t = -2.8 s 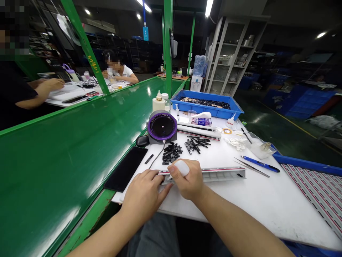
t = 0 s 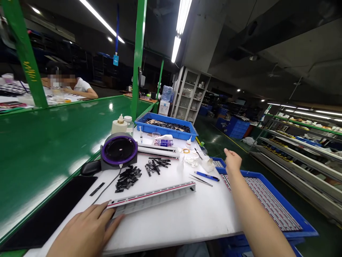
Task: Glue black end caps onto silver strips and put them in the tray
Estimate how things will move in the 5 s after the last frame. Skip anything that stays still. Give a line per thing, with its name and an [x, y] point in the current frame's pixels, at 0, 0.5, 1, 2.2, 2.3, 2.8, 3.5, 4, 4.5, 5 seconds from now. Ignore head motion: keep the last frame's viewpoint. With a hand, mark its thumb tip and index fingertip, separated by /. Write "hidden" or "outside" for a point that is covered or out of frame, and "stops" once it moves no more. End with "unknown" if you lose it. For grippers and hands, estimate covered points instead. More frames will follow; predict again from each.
silver strip with red stripe: hidden [151, 203] [157, 200] [155, 198] [154, 198] [155, 196] [158, 198] stops
thin applicator stick: [221, 154] [174, 177] [118, 216] [216, 154] [216, 155] [212, 159] hidden hidden hidden hidden
right hand: [223, 148]/[223, 152] [186, 167]/[188, 170] [130, 205]/[128, 210] [220, 149]/[219, 151] [222, 150]/[221, 152] [209, 160]/[212, 157] [198, 198]/[189, 181] stops

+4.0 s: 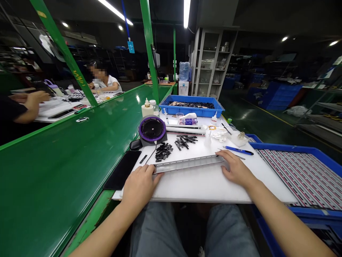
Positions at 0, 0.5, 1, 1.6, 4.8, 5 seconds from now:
silver strip with red stripe: [188, 164] [190, 163] [190, 163] [190, 162] [42, 199] [42, 199]
right hand: [224, 167]/[215, 153] [225, 167]/[215, 154] [224, 167]/[215, 153] [223, 167]/[216, 152] [218, 169]/[207, 164] [216, 169]/[212, 166]

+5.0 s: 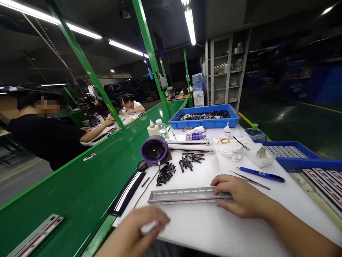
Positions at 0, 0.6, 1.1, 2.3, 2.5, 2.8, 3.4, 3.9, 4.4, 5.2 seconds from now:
silver strip with red stripe: [190, 195] [188, 192] [188, 192] [197, 191] stops
black end cap: hidden hidden hidden [242, 175] [240, 173] [229, 178] [208, 174] [227, 160] [235, 162] [234, 168]
right hand: [220, 205]/[216, 200] [220, 194]/[217, 193] [217, 189]/[216, 188] [244, 172]/[244, 174] [239, 168]/[240, 170] [235, 173]/[232, 173] [237, 177]/[238, 181] [239, 163]/[232, 162] [241, 161]/[239, 162] [237, 166]/[237, 169]

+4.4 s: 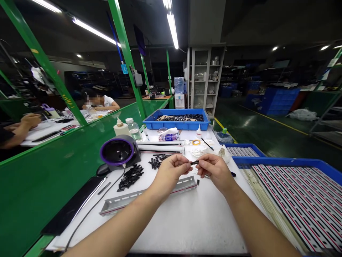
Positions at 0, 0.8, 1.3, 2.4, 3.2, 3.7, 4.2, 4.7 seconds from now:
silver strip with red stripe: [150, 196] [150, 196] [148, 196] [118, 214] [103, 217] [103, 212] [113, 209] [112, 209]
translucent white glue bottle: [188, 155] [188, 155] [188, 155] [188, 155] [188, 155] [175, 164] [189, 158] [176, 170]
black end cap: [194, 163] [195, 169] [193, 174] hidden hidden hidden [170, 184] [170, 185]
left hand: [194, 164]/[188, 163] [171, 164]/[170, 162] [167, 194]/[171, 178] [149, 207]/[155, 199] [160, 192]/[172, 186] [158, 188]/[170, 184] [160, 194]/[170, 188] [161, 193]/[171, 187]
right hand: [199, 162]/[199, 163] [198, 166]/[198, 170] [195, 173]/[195, 177] [181, 193]/[182, 197] [194, 167]/[191, 159] [181, 164]/[179, 161] [196, 159]/[193, 155] [179, 170]/[179, 176]

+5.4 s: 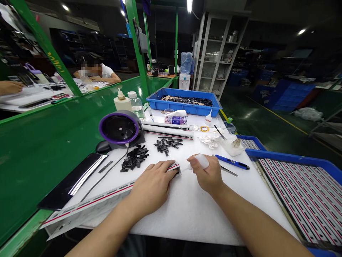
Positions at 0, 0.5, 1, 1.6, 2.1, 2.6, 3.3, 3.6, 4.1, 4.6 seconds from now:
translucent white glue bottle: [199, 162] [199, 162] [199, 162] [200, 161] [200, 161] [223, 144] [195, 150] stops
thin applicator stick: hidden hidden hidden hidden hidden hidden hidden hidden [239, 134] [249, 132]
right hand: [190, 158]/[188, 165] [190, 158]/[187, 165] [190, 158]/[188, 165] [191, 157]/[189, 164] [191, 157]/[189, 165] [218, 142]/[210, 144] [194, 153]/[194, 147] [218, 140]/[219, 135] [242, 132]/[242, 135] [257, 127]/[259, 135]

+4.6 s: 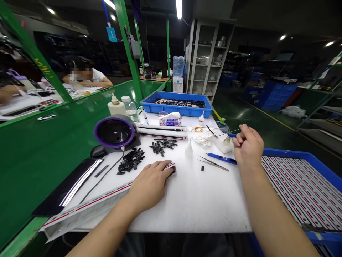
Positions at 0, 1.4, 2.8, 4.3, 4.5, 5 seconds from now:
silver strip with red stripe: [115, 199] [117, 200] [117, 193] [131, 192] [168, 182] [172, 181]
thin applicator stick: [235, 130] [179, 165] [203, 160] [212, 137] [213, 140] [208, 138]
black end cap: [174, 169] [175, 172] hidden [184, 168] [215, 171] hidden
left hand: [165, 177]/[175, 172] [165, 179]/[175, 171] [166, 172]/[175, 168] [176, 176]/[182, 170] [207, 179]/[207, 173] [132, 208]/[145, 186]
right hand: [242, 125]/[244, 132] [180, 157]/[183, 160] [208, 159]/[202, 159] [215, 144]/[215, 146] [218, 141]/[217, 143] [213, 141]/[210, 140]

